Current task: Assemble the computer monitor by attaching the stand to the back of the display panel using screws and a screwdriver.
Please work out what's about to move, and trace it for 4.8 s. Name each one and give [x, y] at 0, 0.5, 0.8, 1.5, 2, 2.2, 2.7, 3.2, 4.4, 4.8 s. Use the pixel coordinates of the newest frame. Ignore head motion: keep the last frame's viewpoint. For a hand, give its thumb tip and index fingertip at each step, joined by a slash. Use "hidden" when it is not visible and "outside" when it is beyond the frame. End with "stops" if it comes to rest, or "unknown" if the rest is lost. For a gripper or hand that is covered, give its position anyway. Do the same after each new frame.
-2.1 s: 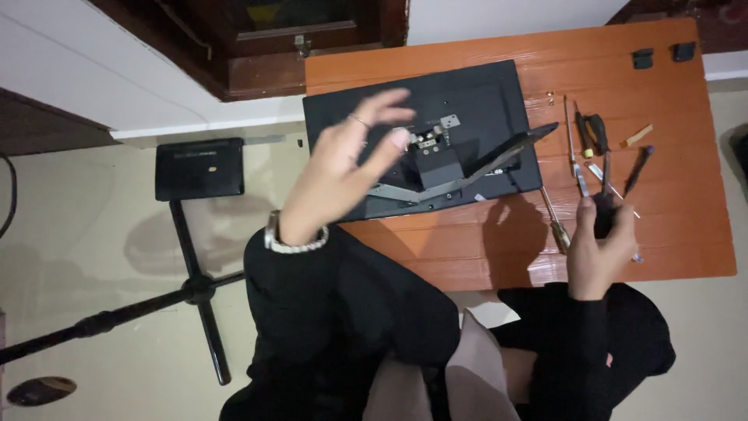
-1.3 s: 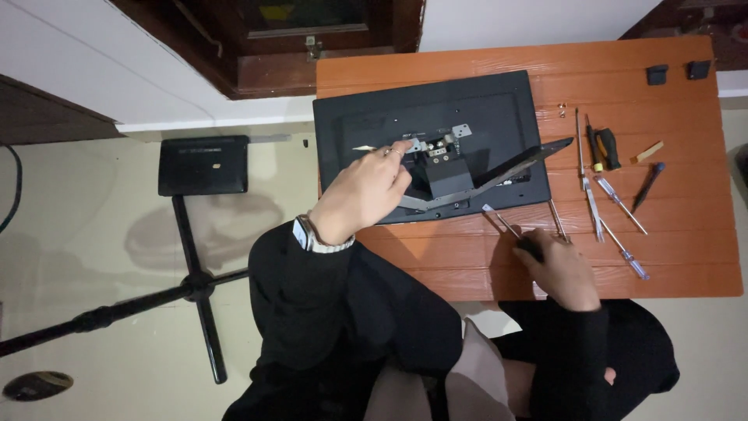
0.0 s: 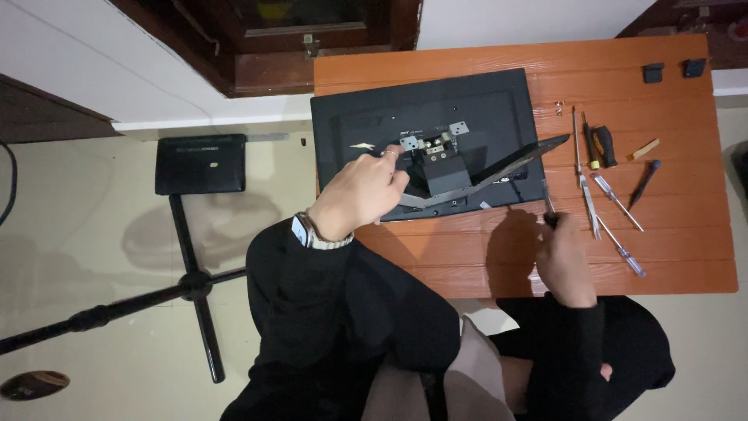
black V-shaped monitor stand with metal hinge: [448, 179] [448, 179] [448, 179] [458, 184] [478, 214] [487, 220] [493, 225] [489, 221] [480, 220] [479, 222]
large black-handled screwdriver: [552, 215] [572, 208] [539, 200] [526, 202] [536, 230] [540, 235] [534, 237] [532, 231] [525, 233] [555, 243]
left hand: [395, 176]/[396, 153] [397, 170]/[403, 149] [399, 170]/[403, 148] [406, 182]/[412, 149] [437, 243]/[448, 201] [458, 266]/[457, 225] [465, 215]/[448, 207] [453, 213]/[447, 201] [442, 216]/[435, 203] [441, 209]/[435, 194]
right hand: [543, 233]/[549, 220] [550, 195]/[541, 201] [502, 188]/[527, 163] [489, 183]/[539, 160] [510, 203]/[540, 203] [518, 209]/[549, 209] [524, 216]/[555, 211] [521, 210]/[551, 208] [515, 214]/[539, 202] [552, 218]/[580, 222]

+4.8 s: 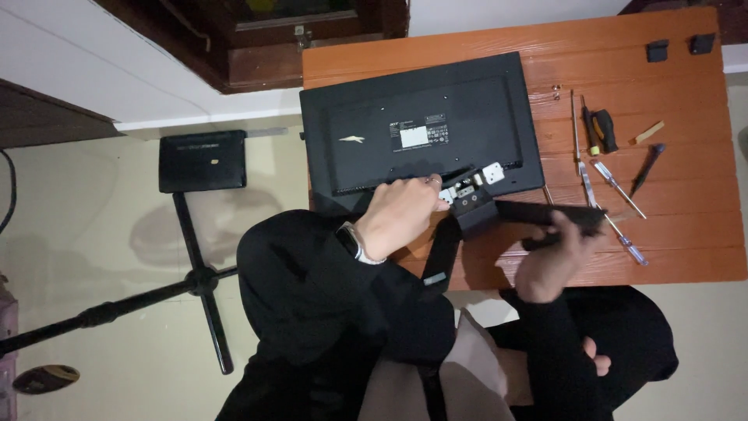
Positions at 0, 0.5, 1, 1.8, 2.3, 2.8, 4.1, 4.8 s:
black V-shaped monitor stand with metal hinge: [477, 216] [483, 225] [496, 226] [488, 225] [489, 216] [487, 217] [492, 216] [493, 210]
large black-handled screwdriver: [559, 236] [579, 257] [588, 268] [577, 250] [526, 249] [514, 243] [505, 241] [513, 230]
left hand: [438, 204]/[433, 188] [454, 224]/[447, 208] [477, 245]/[462, 246] [473, 218]/[453, 220] [466, 202]/[455, 190] [464, 202]/[470, 179] [458, 208]/[469, 189] [455, 209]/[479, 170]
right hand: [556, 210]/[585, 213] [577, 238]/[605, 242] [580, 251]/[607, 260] [558, 250]/[583, 260] [517, 245]/[560, 256] [511, 250]/[535, 263] [498, 249]/[504, 258] [518, 267]/[523, 257]

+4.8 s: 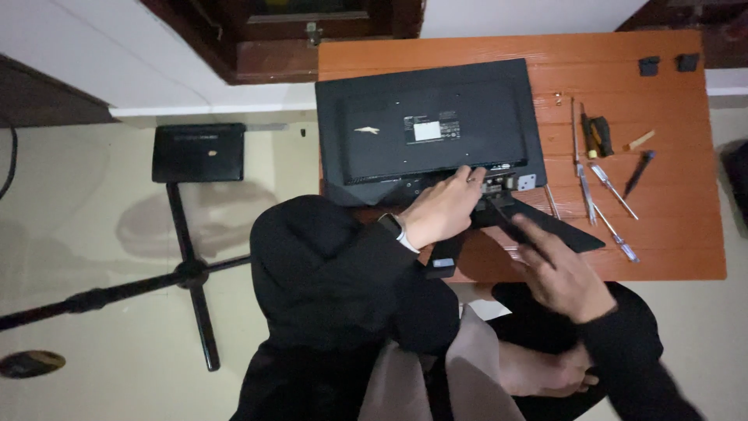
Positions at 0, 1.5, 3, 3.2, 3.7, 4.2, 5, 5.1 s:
large black-handled screwdriver: [514, 229] [518, 236] [515, 244] [517, 242] [518, 242] [518, 243] [519, 284] [514, 278]
left hand: [458, 208]/[483, 171] [469, 206]/[477, 184] [469, 205]/[476, 180] [468, 206]/[480, 178] [469, 201]/[478, 179] [475, 199]/[481, 179] [459, 206]/[482, 172] [477, 201]/[481, 182]
right hand: [517, 264]/[523, 255] [534, 256]/[531, 248] [519, 264]/[506, 262] [533, 261]/[539, 249] [526, 258]/[534, 253] [530, 260]/[536, 257] [537, 234]/[544, 232] [516, 226]/[524, 222]

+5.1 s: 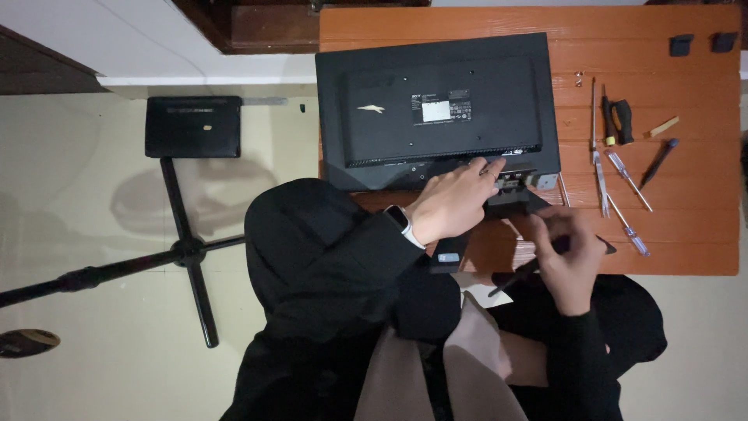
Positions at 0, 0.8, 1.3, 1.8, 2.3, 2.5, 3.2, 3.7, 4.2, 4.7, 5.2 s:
large black-handled screwdriver: [527, 270] [515, 236] [503, 283] [500, 277] [501, 281] [503, 285] [504, 285] [538, 269] [562, 230] [539, 227] [538, 226]
left hand: [494, 188]/[498, 168] [493, 189]/[496, 174] [490, 191]/[495, 172] [491, 188]/[496, 166] [491, 189]/[496, 166] [489, 188]/[497, 165] [489, 190]/[496, 165] [488, 191]/[496, 168] [461, 197]/[524, 157] [471, 193]/[512, 160] [476, 190]/[511, 157]
right hand: [533, 216]/[542, 213] [507, 205]/[517, 201] [494, 254]/[506, 250] [496, 249]/[502, 244] [505, 251]/[508, 249] [499, 254]/[500, 250] [508, 256]/[508, 247] [552, 236]/[545, 225] [577, 243]/[579, 245] [549, 241]/[554, 246] [540, 234]/[559, 241]

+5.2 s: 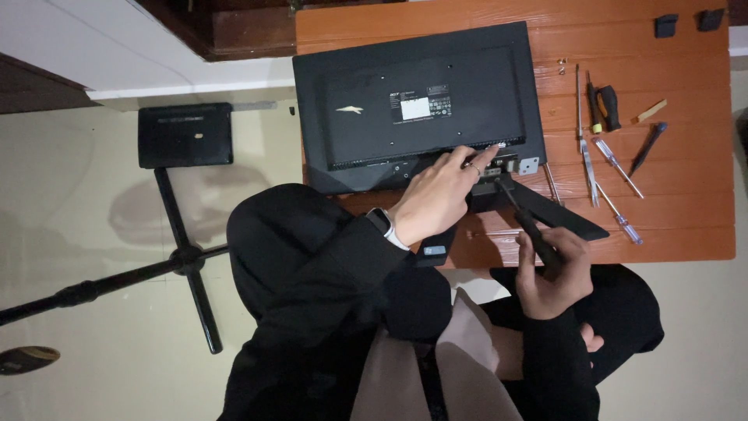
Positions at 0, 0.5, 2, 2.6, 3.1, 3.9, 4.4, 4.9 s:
right hand: [528, 228]/[548, 234] [521, 236]/[543, 230] [534, 250]/[538, 226] [528, 236]/[544, 229] [536, 234]/[547, 226] [522, 243]/[528, 234] [534, 246]/[547, 244] [528, 249]/[535, 244]

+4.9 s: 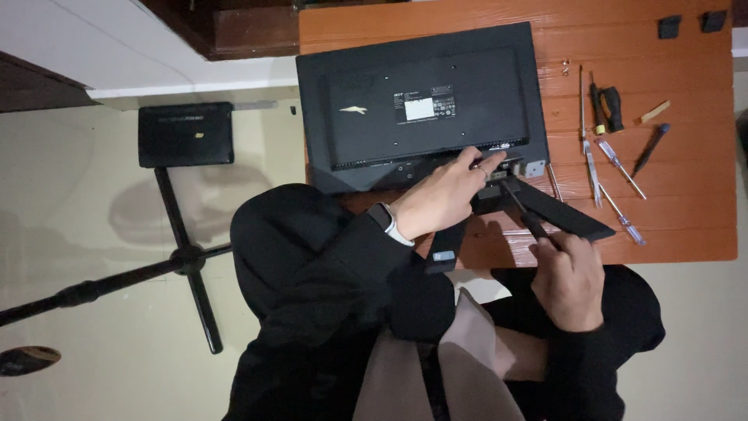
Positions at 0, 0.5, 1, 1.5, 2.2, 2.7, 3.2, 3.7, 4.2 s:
large black-handled screwdriver: [531, 220] [530, 217] [531, 220] [539, 217] [547, 225] [538, 241] [525, 210] [516, 245] [509, 243]
left hand: [474, 187]/[500, 160] [454, 189]/[496, 148] [475, 187]/[496, 158] [479, 186]/[499, 159] [458, 190]/[502, 153] [483, 187]/[502, 161] stops
right hand: [534, 245]/[541, 241] [529, 247]/[537, 231] [545, 244]/[565, 234] [546, 237]/[555, 239] [575, 249]/[568, 251] [518, 213]/[533, 212] [510, 187]/[519, 188] [498, 242]/[506, 234] [492, 236]/[507, 229]

